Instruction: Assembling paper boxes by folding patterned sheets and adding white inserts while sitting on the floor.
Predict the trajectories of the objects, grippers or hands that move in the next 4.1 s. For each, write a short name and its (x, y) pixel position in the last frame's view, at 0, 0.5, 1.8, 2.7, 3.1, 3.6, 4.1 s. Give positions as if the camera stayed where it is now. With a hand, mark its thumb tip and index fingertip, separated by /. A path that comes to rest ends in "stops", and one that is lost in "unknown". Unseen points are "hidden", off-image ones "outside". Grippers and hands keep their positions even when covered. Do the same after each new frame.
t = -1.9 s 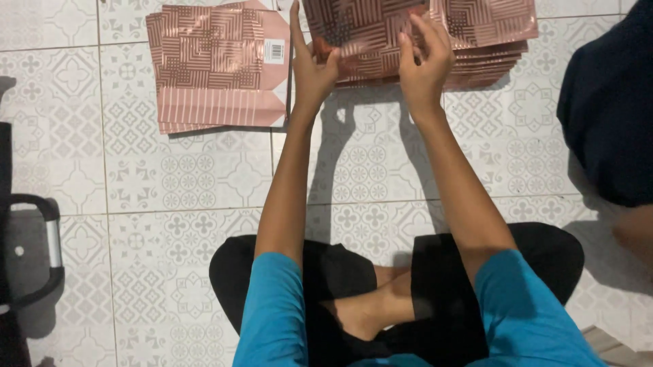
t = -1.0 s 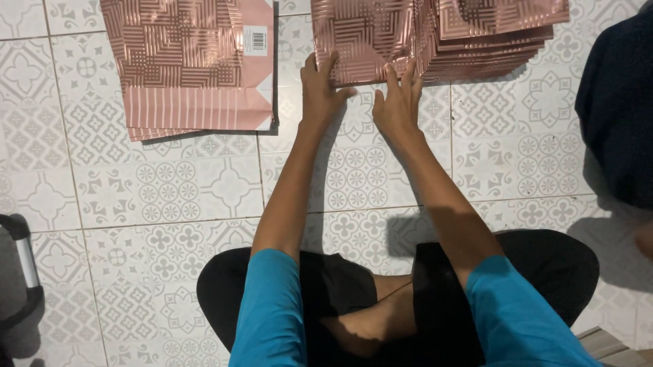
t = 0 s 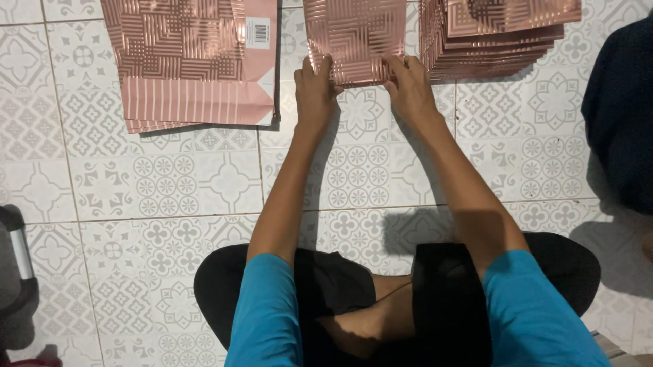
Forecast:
pink patterned box sheet with barcode: (196, 55) (196, 55) (196, 55) (196, 55) (204, 53) (214, 64) (291, 93)
small stack of folded rose-gold sheets: (357, 74) (359, 76) (348, 99) stops
left hand: (334, 90)/(331, 56) (330, 90)/(333, 58) (346, 93)/(349, 63) (261, 99)/(264, 80) (169, 119)/(160, 111) (175, 120)/(163, 115) (219, 155)/(190, 135)
right hand: (390, 83)/(384, 57) (392, 82)/(384, 56) (359, 98)/(362, 65) (353, 76)/(344, 80) (276, 101)/(298, 89) (274, 101)/(273, 94) (394, 140)/(395, 127)

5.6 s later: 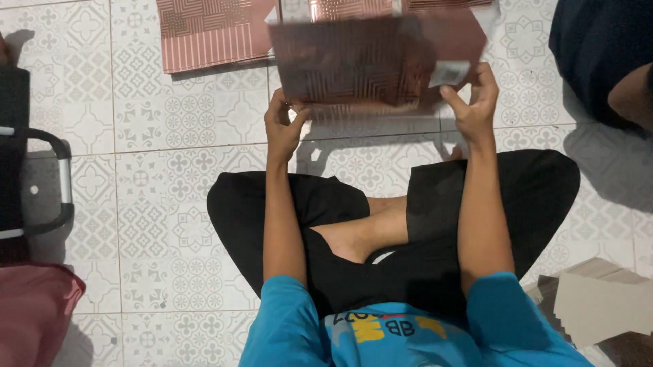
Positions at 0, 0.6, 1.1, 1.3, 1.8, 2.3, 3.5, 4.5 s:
pink patterned box sheet with barcode: (377, 61) (374, 116) (383, 99) (376, 83) (370, 62) (366, 61) (373, 87) (371, 97)
left hand: (309, 113)/(299, 98) (298, 118)/(298, 109) (313, 118)/(312, 107) (297, 109)/(299, 92) (313, 108)/(298, 107) (313, 101)/(305, 100) (354, 125)/(360, 111) (357, 130)/(368, 110)
right hand: (443, 91)/(458, 70) (457, 95)/(467, 113) (453, 89)/(453, 97) (435, 99)/(442, 100) (439, 92)/(444, 84) (435, 81)/(462, 66) (377, 117)/(370, 111) (387, 119)/(387, 115)

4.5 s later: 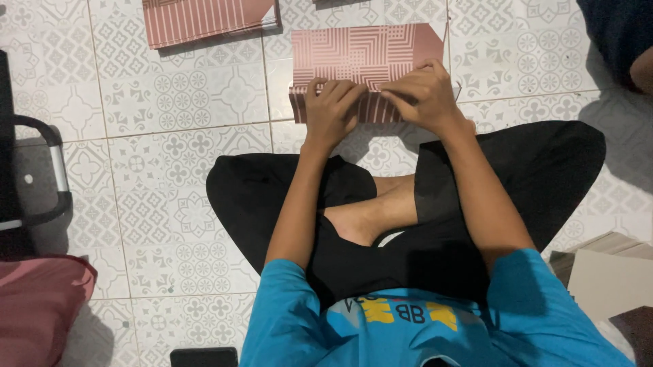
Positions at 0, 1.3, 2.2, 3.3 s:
pink patterned box sheet with barcode: (367, 69) (365, 72) (377, 80) (354, 74)
left hand: (353, 107)/(364, 84) (327, 104)/(316, 84) (313, 100)/(312, 91) (261, 104)/(262, 80)
right hand: (386, 94)/(385, 89) (405, 89)/(407, 87) (428, 81)/(427, 80) (421, 98)/(433, 82)

